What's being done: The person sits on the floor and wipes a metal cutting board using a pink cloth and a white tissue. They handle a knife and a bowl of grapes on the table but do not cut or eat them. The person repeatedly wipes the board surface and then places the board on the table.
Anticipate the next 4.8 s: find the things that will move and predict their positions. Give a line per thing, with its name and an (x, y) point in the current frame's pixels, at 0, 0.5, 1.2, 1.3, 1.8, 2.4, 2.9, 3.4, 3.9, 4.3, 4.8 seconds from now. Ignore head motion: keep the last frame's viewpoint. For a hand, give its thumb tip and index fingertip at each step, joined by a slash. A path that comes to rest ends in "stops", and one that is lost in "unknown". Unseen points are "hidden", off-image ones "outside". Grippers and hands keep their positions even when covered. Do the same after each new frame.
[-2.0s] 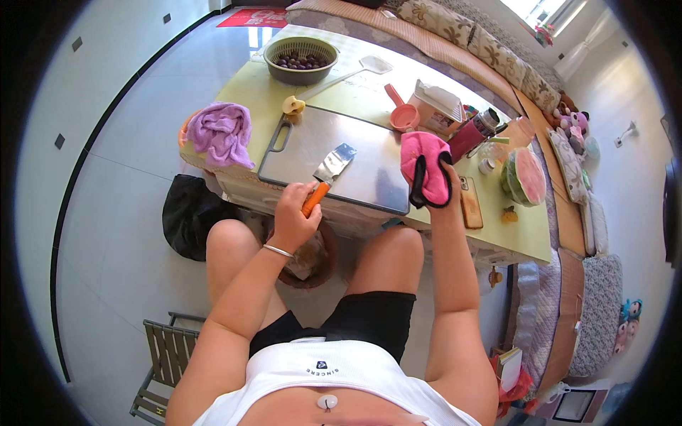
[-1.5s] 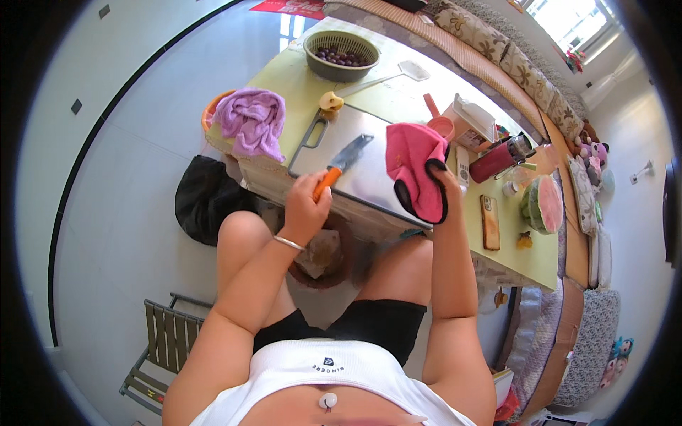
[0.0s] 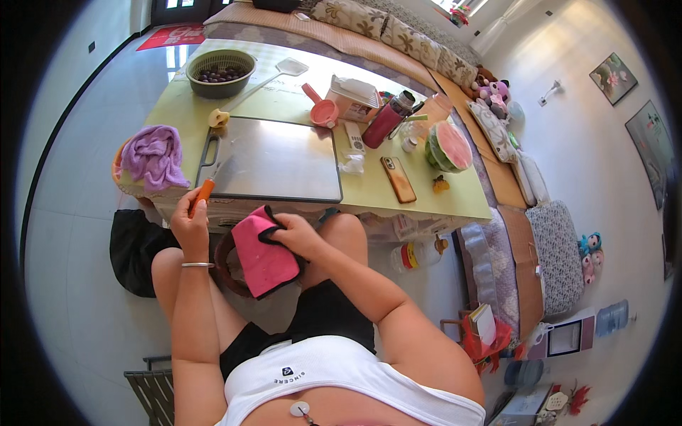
pink cloth with black trim: (262, 252) (310, 143) (272, 103) (272, 103) (272, 103) (272, 103) (271, 103) (281, 101) (248, 238) (239, 258) (230, 251)
small cleaver with orange handle: (212, 177) (224, 176) (235, 173) (237, 173) (263, 175) (293, 157) stops
left hand: (202, 199)/(201, 188) (211, 200)/(210, 191) (225, 199)/(221, 186) (228, 200)/(224, 187) (263, 210)/(256, 188) (267, 212)/(265, 189) (250, 208)/(248, 194) (244, 200)/(241, 192) (228, 238)/(240, 228) (227, 248)/(232, 241) (228, 237)/(228, 233)
right hand: (266, 233)/(267, 228) (331, 129)/(329, 120) (279, 115)/(278, 115) (277, 122)/(275, 119) (271, 171)/(267, 168) (293, 131)/(299, 121) (285, 111)/(297, 113) (301, 102)/(299, 93) (286, 234)/(262, 212) (265, 248)/(259, 230) (255, 262)/(248, 259)

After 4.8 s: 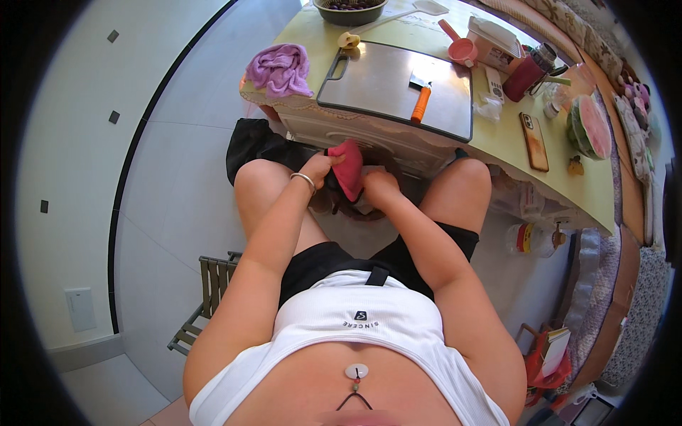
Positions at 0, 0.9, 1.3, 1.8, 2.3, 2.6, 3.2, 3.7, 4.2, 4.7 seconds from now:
left hand: (346, 155)/(347, 152) (342, 156)/(342, 151) (340, 157)/(339, 150) (333, 169)/(342, 159) (333, 166)/(337, 158) (331, 163)/(336, 156) (337, 150)/(340, 147) (338, 148)/(339, 146) (348, 154)/(350, 153) (338, 155)/(341, 148)
right hand: (367, 186)/(361, 182) (357, 187)/(353, 181) (364, 193)/(364, 191) (362, 163)/(364, 156) (367, 171)/(369, 167) (361, 167)/(364, 161) (366, 189)/(360, 174) (356, 176)/(355, 172) (350, 178)/(351, 172) (360, 168)/(363, 164)

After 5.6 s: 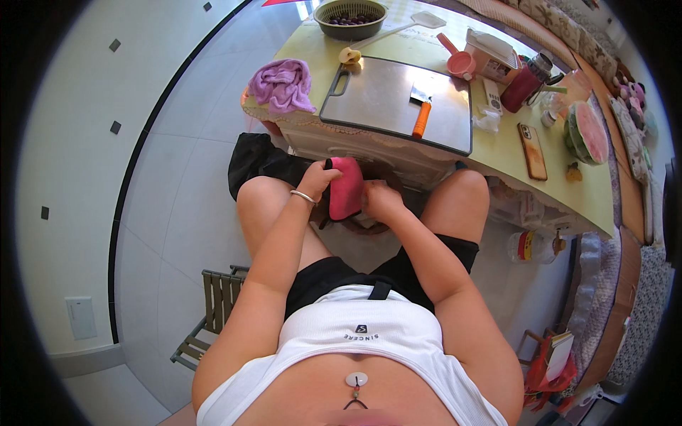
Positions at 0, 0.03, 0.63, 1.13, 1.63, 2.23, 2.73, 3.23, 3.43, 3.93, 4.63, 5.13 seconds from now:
pink cloth with black trim: (345, 187) (345, 187) (341, 184) (341, 183) (348, 183) (335, 117) (335, 103) stops
white tissue: (487, 121) (487, 121) (487, 121) (487, 121) (487, 121) (487, 121) (487, 121) (487, 121) (491, 116) (443, 95) (421, 84) (437, 87)
left hand: (341, 173)/(344, 170) (342, 172)/(344, 169) (337, 169)/(339, 164) (337, 168)/(340, 163) (332, 170)/(340, 157) (317, 133)/(316, 134) (329, 145)/(330, 143) (362, 168)/(362, 170) (375, 173)/(372, 174) (402, 156)/(401, 143) (453, 105)/(445, 87) (447, 102)/(444, 80)
right hand: (362, 201)/(368, 197) (363, 203)/(369, 198) (365, 198)/(362, 182) (366, 201)/(368, 191) (373, 199)/(375, 193) (368, 200)/(372, 189) (369, 187)/(374, 179) (453, 126)/(458, 116) (490, 116)/(501, 111) (468, 76)/(459, 72) (451, 86)/(420, 79) (439, 95)/(423, 92)

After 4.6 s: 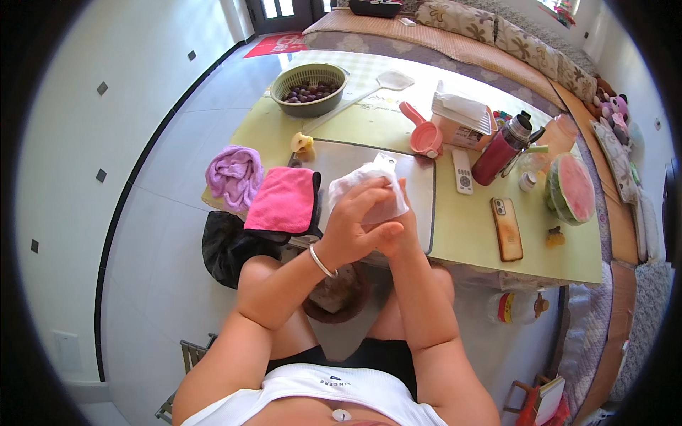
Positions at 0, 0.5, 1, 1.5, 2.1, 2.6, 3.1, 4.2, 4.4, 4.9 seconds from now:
small cleaver with orange handle: (385, 164) (385, 164) (385, 164) (376, 194) (359, 225) (360, 221) (367, 207) (351, 208) (349, 210) (352, 204)
white tissue: (364, 190) (385, 188) (378, 195) (446, 179) (368, 191) (368, 198) (357, 203) (371, 189) (369, 198) (377, 195)
left hand: (395, 223)/(390, 194) (386, 223)/(393, 179) (406, 255)/(400, 188) (382, 244)/(379, 216) (351, 248)/(351, 237) (346, 247)/(346, 235) (346, 247)/(348, 230) (339, 213)/(345, 222) stops
right hand: (405, 180)/(370, 174) (390, 192)/(374, 188) (406, 186)/(387, 184) (453, 179)/(445, 173) (355, 208)/(369, 185) (364, 200)/(389, 178) (360, 202)/(361, 197) (355, 206)/(377, 182) (359, 205)/(380, 183) (367, 199)/(392, 179)

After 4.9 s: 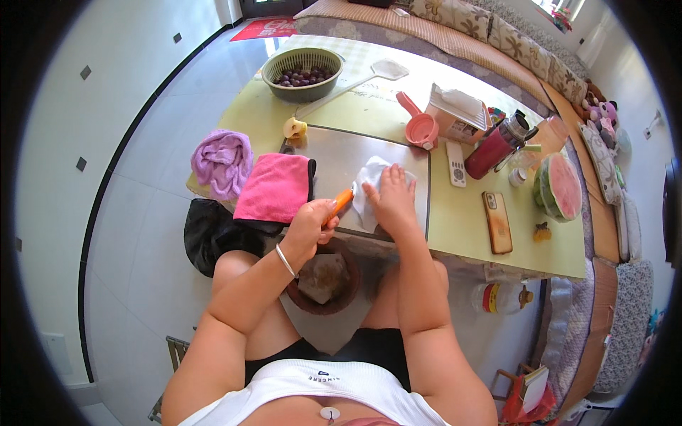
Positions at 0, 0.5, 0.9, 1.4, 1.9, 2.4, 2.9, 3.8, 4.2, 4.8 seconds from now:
small cleaver with orange handle: (352, 192) (352, 189) (358, 177) (356, 153) (387, 185) (367, 169) (383, 177) (343, 144) (331, 130) (292, 116)
white tissue: (373, 183) (357, 191) (423, 170) (344, 180) (407, 181) (389, 181) (392, 196) (391, 173) (401, 171) (337, 150)
left hand: (333, 201)/(337, 211) (331, 197)/(337, 206) (330, 194)/(338, 199) (323, 188)/(333, 182) (349, 220)/(362, 193) (345, 212)/(342, 189) (360, 215)/(349, 200) (329, 186)/(328, 193) (312, 175)/(312, 182) (278, 158)/(281, 162)
right hand: (363, 187)/(388, 167) (353, 204)/(366, 177) (427, 171)/(421, 162) (366, 188)/(360, 171) (431, 170)/(421, 153) (401, 174)/(392, 166) (389, 178)/(387, 167) (389, 182)/(404, 164) (374, 184)/(400, 162) (326, 169)/(335, 145)

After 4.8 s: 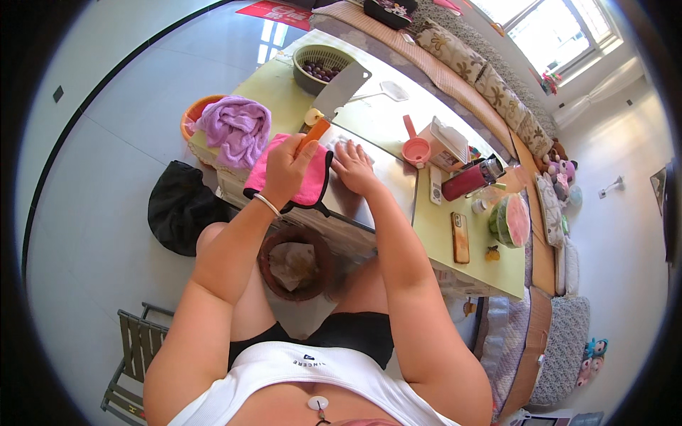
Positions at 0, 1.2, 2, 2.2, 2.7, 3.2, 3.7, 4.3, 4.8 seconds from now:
pink cloth with black trim: (288, 173) (288, 173) (288, 173) (288, 173) (280, 170) (282, 160) (277, 158) (275, 152) (270, 154)
small cleaver with orange handle: (331, 109) (357, 140) (385, 183) (387, 186) stops
white tissue: (343, 149) (353, 182) (347, 197) (346, 200) (363, 205) (346, 157) (318, 147) (306, 139) (314, 144)
left hand: (316, 142)/(312, 146) (339, 169)/(337, 168) (384, 225)/(382, 197) (386, 230)/(384, 199) (326, 183)/(323, 154) (276, 139)/(276, 119) (269, 131)/(266, 113) (269, 130)/(266, 113) (259, 128)/(257, 110)
right hand: (331, 164)/(340, 145) (336, 197)/(360, 166) (336, 242)/(346, 212) (335, 245)/(343, 217) (332, 229)/(364, 204) (322, 173)/(349, 150) (298, 175)/(319, 142) (287, 168)/(309, 135) (300, 164)/(319, 139)

